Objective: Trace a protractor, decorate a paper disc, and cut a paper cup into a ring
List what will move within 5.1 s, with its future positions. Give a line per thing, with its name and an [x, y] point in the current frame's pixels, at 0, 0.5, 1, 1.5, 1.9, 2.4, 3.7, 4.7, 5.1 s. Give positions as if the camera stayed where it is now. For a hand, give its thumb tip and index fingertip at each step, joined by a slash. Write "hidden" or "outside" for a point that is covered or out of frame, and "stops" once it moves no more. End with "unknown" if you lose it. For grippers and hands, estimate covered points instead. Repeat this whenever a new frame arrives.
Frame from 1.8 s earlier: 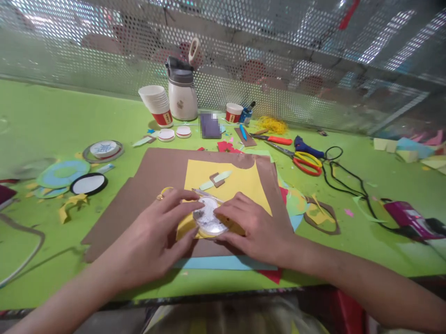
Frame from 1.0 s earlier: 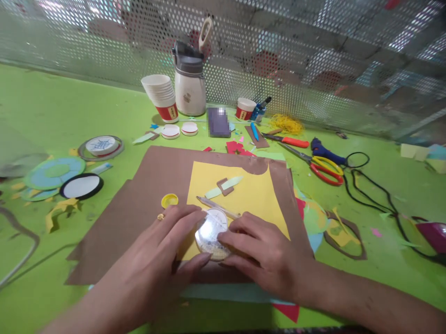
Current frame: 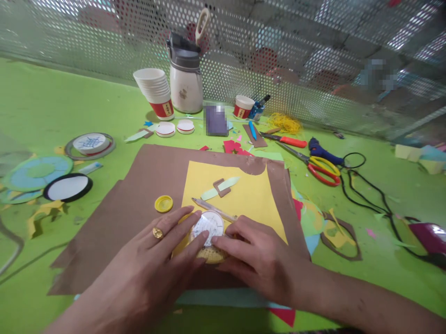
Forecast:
clear-barreled pen: [213, 209] [215, 208] [264, 207] [290, 208] [258, 222] [252, 224] [250, 221] [260, 224] [249, 219]
left hand: [188, 257]/[208, 243] [197, 255]/[206, 243] [195, 254]/[210, 238] [199, 257]/[209, 240] [193, 258]/[209, 243] unknown
right hand: [221, 265]/[212, 247] [230, 217]/[215, 211] [269, 207]/[258, 211] [264, 220]/[273, 209] [239, 222]/[236, 224] [232, 226]/[231, 228] [231, 222]/[232, 227] [241, 225]/[242, 232] [231, 221]/[229, 225]

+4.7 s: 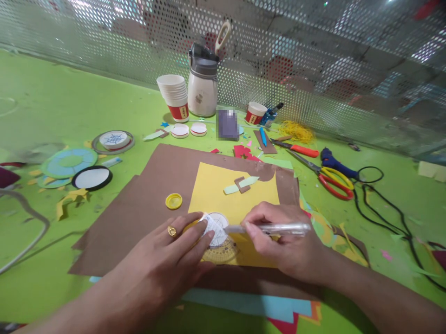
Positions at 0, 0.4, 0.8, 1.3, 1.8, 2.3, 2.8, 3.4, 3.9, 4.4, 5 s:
clear plastic protractor: [217, 245] [217, 245] [217, 244] [217, 245] [217, 244] [217, 246] [213, 248] [208, 251] [211, 250] [213, 252] [215, 248]
clear-barreled pen: [266, 229] [256, 223] [255, 223] [263, 223] [264, 222] [255, 214] [242, 221] [237, 219] [230, 219] [240, 219] [256, 222]
left hand: [203, 253]/[215, 243] [204, 252]/[217, 241] [202, 252]/[215, 241] [205, 255]/[214, 241] [205, 257]/[212, 241] [207, 261]/[211, 239] [200, 269]/[206, 245] [197, 271]/[205, 242] [219, 271]/[216, 233] [220, 271]/[222, 221] [222, 271]/[219, 230]
right hand: [247, 228]/[248, 235] [238, 223]/[235, 227] [236, 225]/[236, 227] [243, 226]/[245, 233] [245, 224]/[248, 232] [243, 221]/[228, 211] [231, 236]/[221, 223] [228, 242]/[216, 221] [219, 245]/[210, 220] [231, 244]/[221, 218] [245, 236]/[236, 219]

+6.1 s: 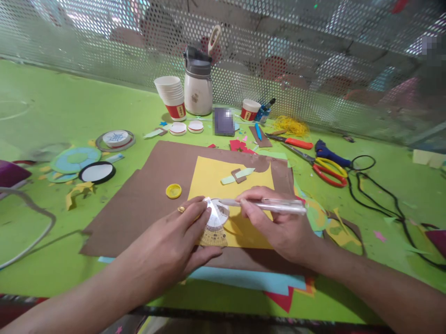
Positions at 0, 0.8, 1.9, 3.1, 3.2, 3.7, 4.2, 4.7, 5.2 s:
clear-barreled pen: [261, 205] [255, 208] [253, 213] [252, 217] stops
right hand: [243, 207]/[238, 210] [237, 208]/[234, 213] [235, 211]/[230, 214] [234, 215]/[229, 217] stops

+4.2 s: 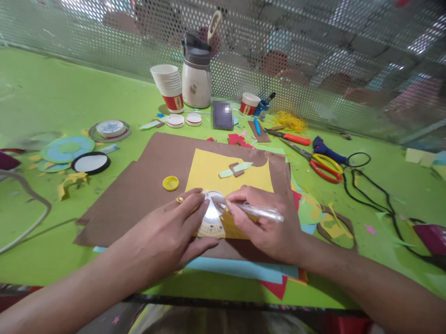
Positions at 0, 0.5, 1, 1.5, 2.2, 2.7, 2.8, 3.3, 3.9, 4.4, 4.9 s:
clear-barreled pen: [249, 209] [248, 208] [248, 211] [248, 212] [253, 220] [258, 217] [258, 217] [242, 197] [235, 196] stops
left hand: [215, 240]/[211, 210] [215, 240]/[212, 209] [215, 239]/[211, 208] [215, 240]/[212, 209] [216, 240]/[212, 211] [216, 240]/[212, 209] [216, 240]/[212, 209] [214, 239]/[211, 206] [207, 238]/[206, 202] [207, 235]/[206, 206] [207, 236]/[209, 207]
right hand: [229, 206]/[225, 207] [230, 207]/[225, 208] [230, 209]/[224, 209] [229, 209]/[224, 211] [234, 216]/[230, 221] [238, 216]/[236, 225] [237, 217]/[235, 224] [233, 208]/[220, 196] [218, 215]/[215, 196] [219, 216]/[216, 198] [221, 212]/[217, 201]

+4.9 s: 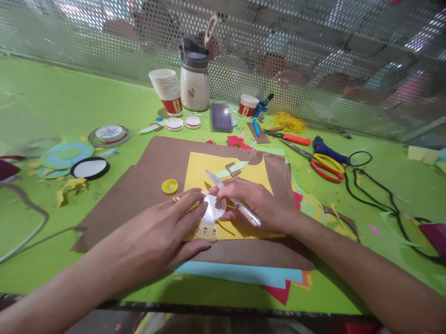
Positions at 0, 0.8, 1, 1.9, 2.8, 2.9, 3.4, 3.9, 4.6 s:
clear-barreled pen: [233, 199] [232, 200] [232, 200] [248, 203] [247, 201] [247, 201] [245, 201] stops
right hand: [221, 216]/[216, 205] [221, 218]/[216, 208] [222, 219]/[213, 204] [229, 201]/[223, 206] [224, 203]/[222, 208] [225, 202]/[222, 208] [224, 199]/[221, 206] [223, 199]/[221, 207] [221, 201]/[219, 208]

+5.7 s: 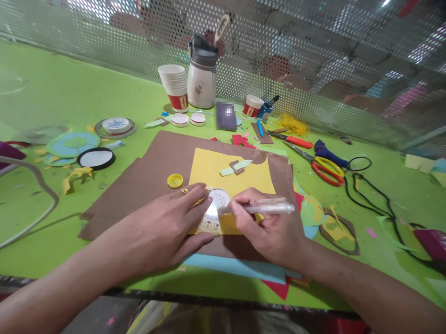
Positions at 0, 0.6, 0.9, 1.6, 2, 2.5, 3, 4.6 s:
clear plastic protractor: [208, 219] [201, 214] [203, 215] [203, 215] [203, 215] [204, 215] [204, 214] [167, 182]
clear-barreled pen: [256, 209] [254, 209] [254, 209] [252, 203] [246, 202] [247, 203] [248, 205] [233, 191]
left hand: [210, 233]/[211, 209] [200, 227]/[205, 201] [205, 228]/[207, 204] [204, 229]/[206, 205] [204, 230]/[208, 205] [205, 229]/[208, 205] [206, 229]/[207, 204] [177, 184]/[171, 147]
right hand: [232, 207]/[232, 218] [232, 205]/[232, 216] [233, 205]/[231, 216] [233, 198]/[227, 205] [226, 199]/[220, 204] [226, 200]/[220, 204] [228, 201]/[222, 207] [210, 220]/[220, 185]

